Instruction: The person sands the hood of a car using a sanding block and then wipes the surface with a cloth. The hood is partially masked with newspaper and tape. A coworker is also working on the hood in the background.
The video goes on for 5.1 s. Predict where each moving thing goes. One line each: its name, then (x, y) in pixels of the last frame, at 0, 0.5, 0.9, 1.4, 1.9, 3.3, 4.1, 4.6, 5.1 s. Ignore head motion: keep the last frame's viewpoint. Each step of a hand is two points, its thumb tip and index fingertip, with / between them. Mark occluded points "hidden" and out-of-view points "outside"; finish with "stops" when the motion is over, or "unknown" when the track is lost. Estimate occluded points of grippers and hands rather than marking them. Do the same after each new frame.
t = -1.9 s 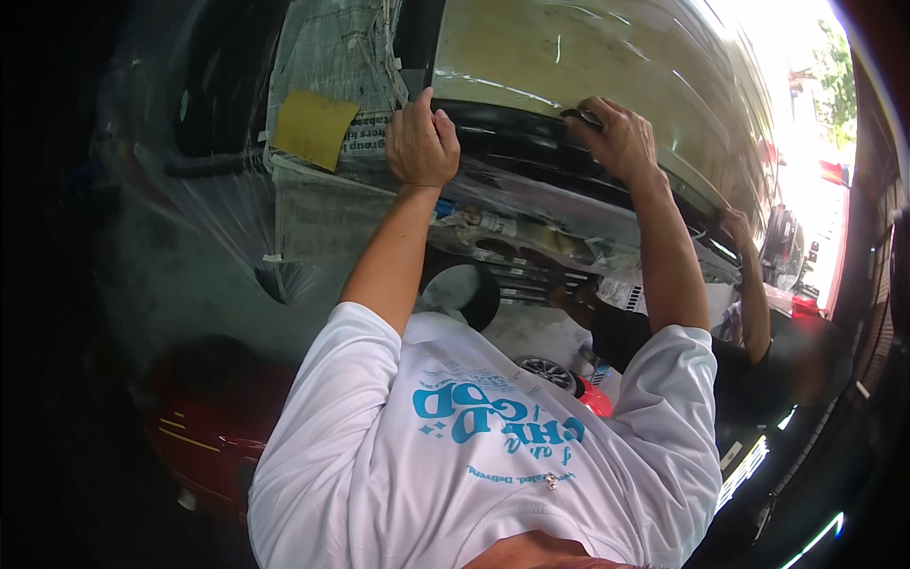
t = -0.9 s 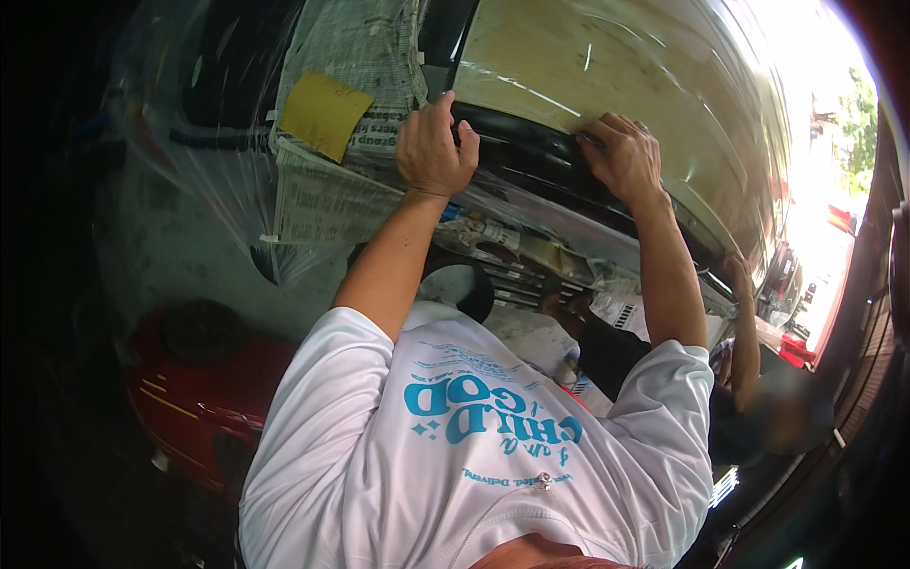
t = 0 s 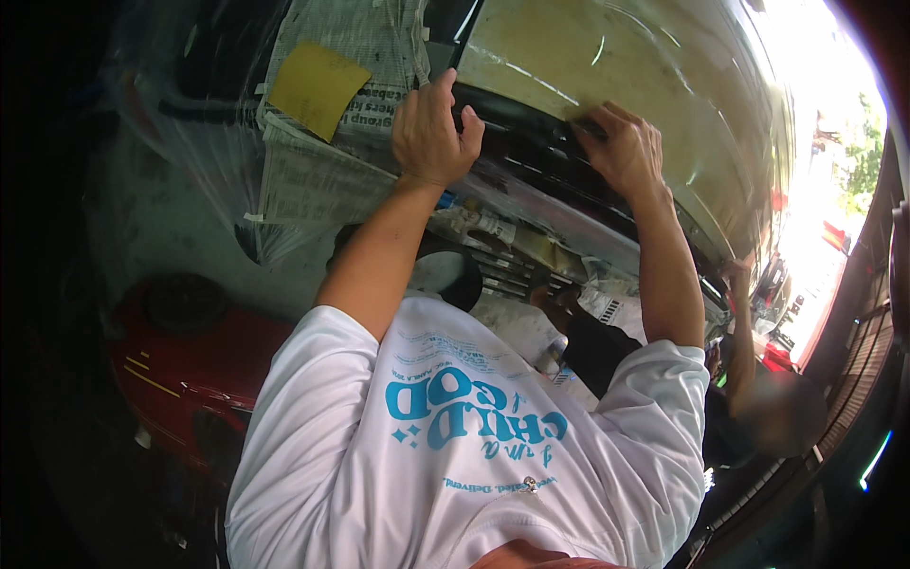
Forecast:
small black sanding block: (590, 128) (597, 134) (604, 139) (593, 132) (520, 96) (479, 86) (548, 105) (504, 92) (621, 153)
left hand: (469, 110)/(454, 73) (473, 108)/(454, 67) (474, 110)/(454, 66) (466, 110)/(454, 65) (465, 113)/(454, 72) (464, 112)/(453, 75) (458, 111)/(449, 74) stops
right hand: (581, 129)/(583, 114) (586, 135)/(587, 122) (589, 139)/(592, 125) (585, 134)/(582, 120) (522, 101)/(520, 89) (480, 89)/(484, 74) (544, 115)/(548, 100) (499, 101)/(507, 85) (604, 153)/(611, 141)

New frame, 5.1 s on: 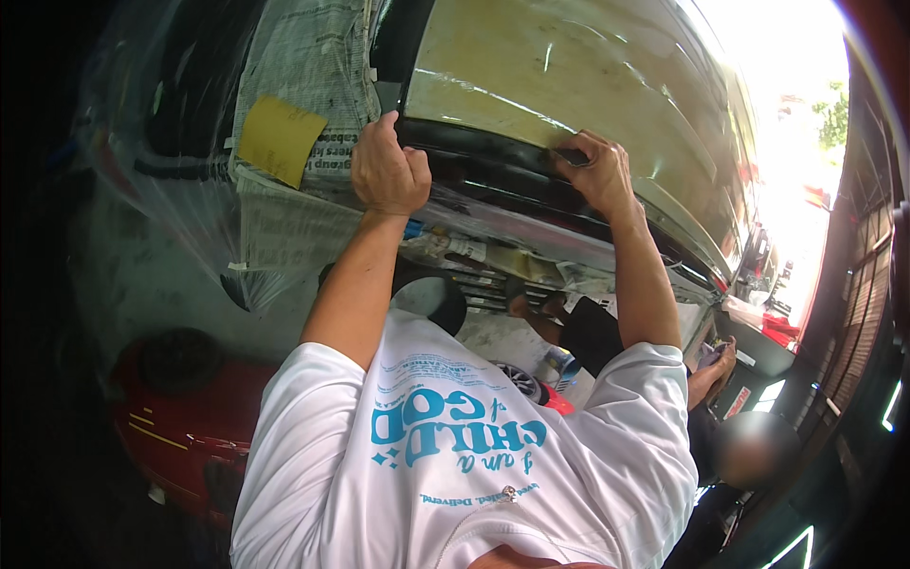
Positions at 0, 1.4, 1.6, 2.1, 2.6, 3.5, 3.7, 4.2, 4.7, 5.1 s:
small black sanding block: (573, 156) (555, 152) (560, 155) (538, 142) (536, 143) (565, 153) (514, 133) (557, 147) (432, 119) (489, 123)
right hand: (556, 159)/(562, 147) (544, 152)/(548, 139) (541, 151)/(544, 137) (529, 147)/(533, 133) (530, 148)/(531, 131) (549, 153)/(554, 140) (501, 140)/(504, 124) (542, 155)/(546, 137) (436, 126)/(445, 111) (480, 139)/(489, 126)

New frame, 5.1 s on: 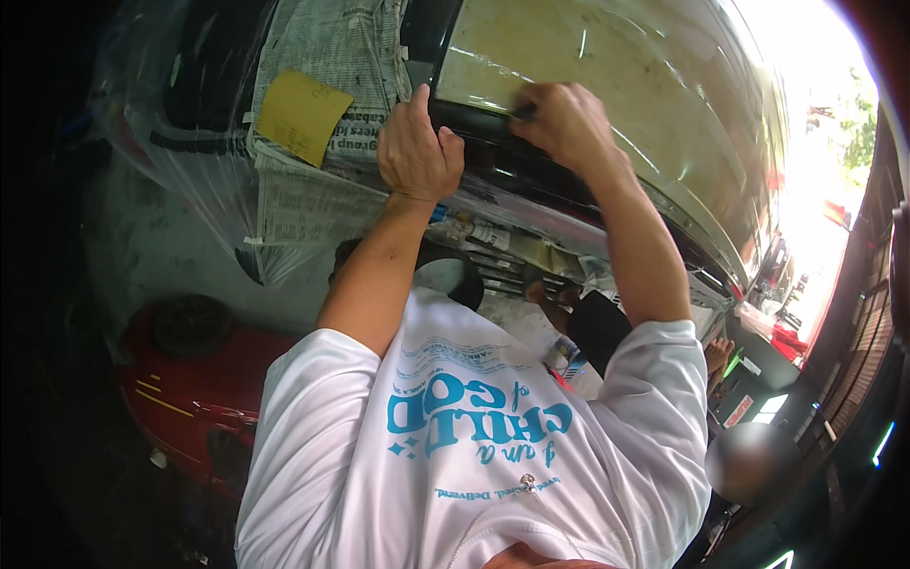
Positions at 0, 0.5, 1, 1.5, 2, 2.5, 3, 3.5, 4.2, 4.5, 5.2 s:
small black sanding block: (525, 111) (567, 127) (611, 158) (601, 153) (607, 253) (506, 358) (478, 374) (446, 382) (433, 284) (436, 290) (444, 305)
left hand: (444, 129)/(424, 85) (441, 123)/(421, 81) (441, 123)/(422, 81) (439, 124)/(420, 83) (435, 121)/(415, 80) (444, 110)/(427, 73) (439, 104)/(417, 67) (423, 94)/(401, 57) (362, 30)/outside (378, 30)/(363, 11) (384, 67)/(376, 37)
right hand: (515, 127)/(525, 114) (556, 138)/(565, 122) (596, 158)/(605, 148) (589, 156)/(602, 147) (591, 237)/(604, 238) (501, 353)/(506, 352) (473, 372)/(480, 369) (445, 381)/(450, 378) (433, 283)/(432, 281) (396, 255)/(399, 257) (437, 307)/(443, 302)

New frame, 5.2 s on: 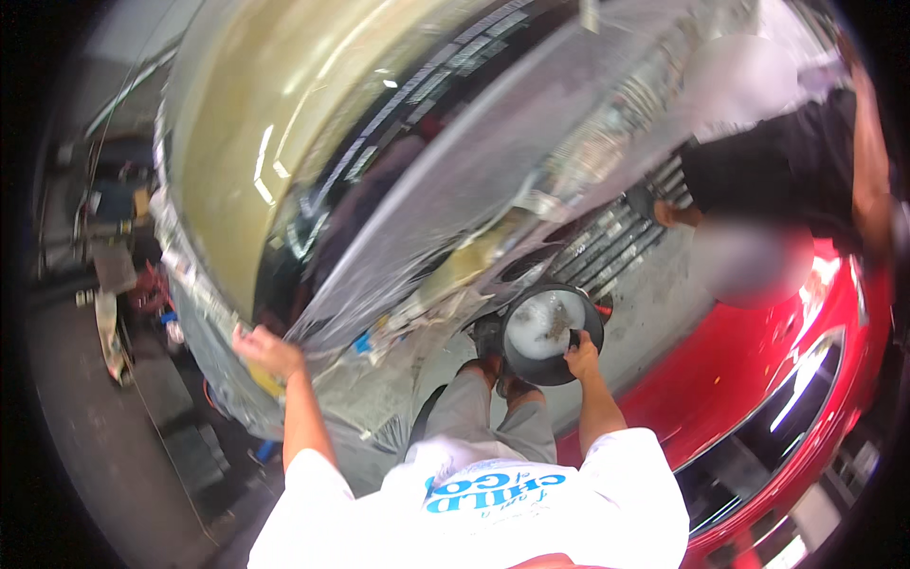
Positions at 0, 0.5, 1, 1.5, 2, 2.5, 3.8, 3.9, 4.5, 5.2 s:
small black sanding block: (576, 339) (593, 313) (575, 281) hidden hidden hidden hidden hidden (567, 312) (556, 307)
green microfiber cloth: hidden hidden hidden hidden hidden hidden (578, 324) (579, 324) (565, 336) (540, 347)
left hand: (252, 329)/(237, 324) (285, 326)/(259, 326) (281, 322)/(258, 327) (260, 337)/(243, 344) (561, 336)/(554, 325) (541, 335)/(535, 340) (588, 339)/(581, 330) (586, 341)/(580, 329) (570, 337)/(560, 331) (540, 352)/(532, 332)
right hand: (571, 348)/(575, 337) (589, 319)/(588, 301) (579, 289)/(566, 273) (572, 285)/(553, 270) (562, 285)/(546, 270) (557, 278)/(546, 261) (564, 320)/(563, 321) (564, 318)/(565, 320) (564, 319)/(566, 313) (556, 311)/(555, 304)

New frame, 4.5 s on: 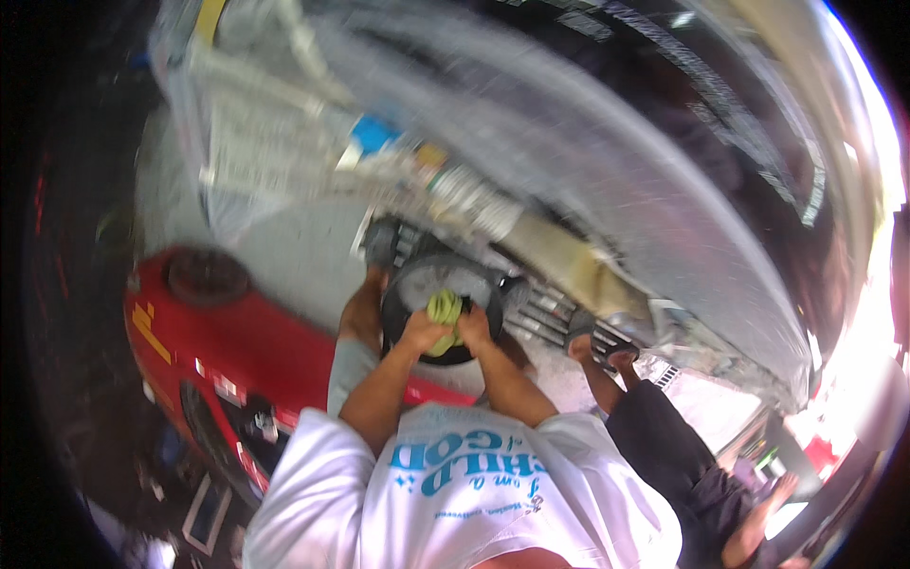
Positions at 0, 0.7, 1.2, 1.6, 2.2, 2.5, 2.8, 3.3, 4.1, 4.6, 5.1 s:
small black sanding block: (466, 304) (485, 310) (858, 348) (833, 207) (823, 217) (835, 238) (827, 216) (807, 193) (812, 161) (788, 116) (757, 85)
green microfiber cloth: (444, 317) (444, 326) (862, 229) (816, 83) (774, 9) (768, 3) (760, 5) (788, 29) (775, 23) (771, 13) (767, 13)
left hand: (452, 330)/(448, 311) (441, 332)/(453, 304) (874, 259)/(864, 181) unknown
right hand: (460, 307)/(463, 301) (483, 315)/(484, 303) (851, 346)/(862, 322) (833, 209)/(840, 207) (813, 212)/(832, 208) (824, 229)/(842, 225) (821, 221)/(840, 215) (812, 207)/(834, 195) (805, 147)/(821, 155) (785, 119)/(804, 128) (764, 104)/(787, 107)

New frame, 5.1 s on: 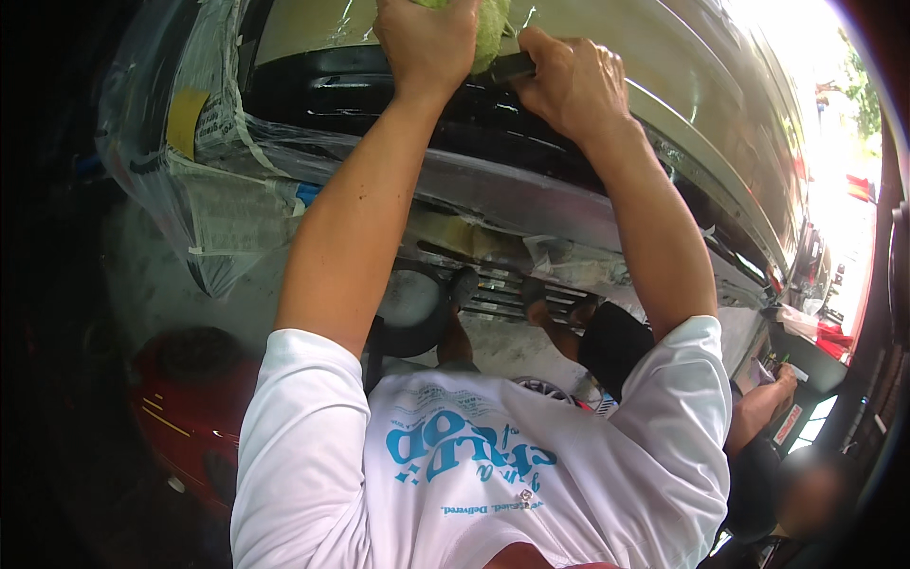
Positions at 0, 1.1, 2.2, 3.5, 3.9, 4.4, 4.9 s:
small black sanding block: (513, 67) (527, 75) (532, 70) (565, 64) (594, 79) (487, 49) (481, 53)
green microfiber cloth: (483, 26) (456, 11) (456, 11) outside outside outside outside
left hand: outside outside outside outside (493, 11)/outside outside outside
right hand: (520, 77)/(547, 65) (540, 86)/(549, 70) (520, 72)/(542, 58) (545, 64)/(566, 58) (577, 79)/(593, 77) (479, 51)/(496, 45) (472, 60)/(493, 44)

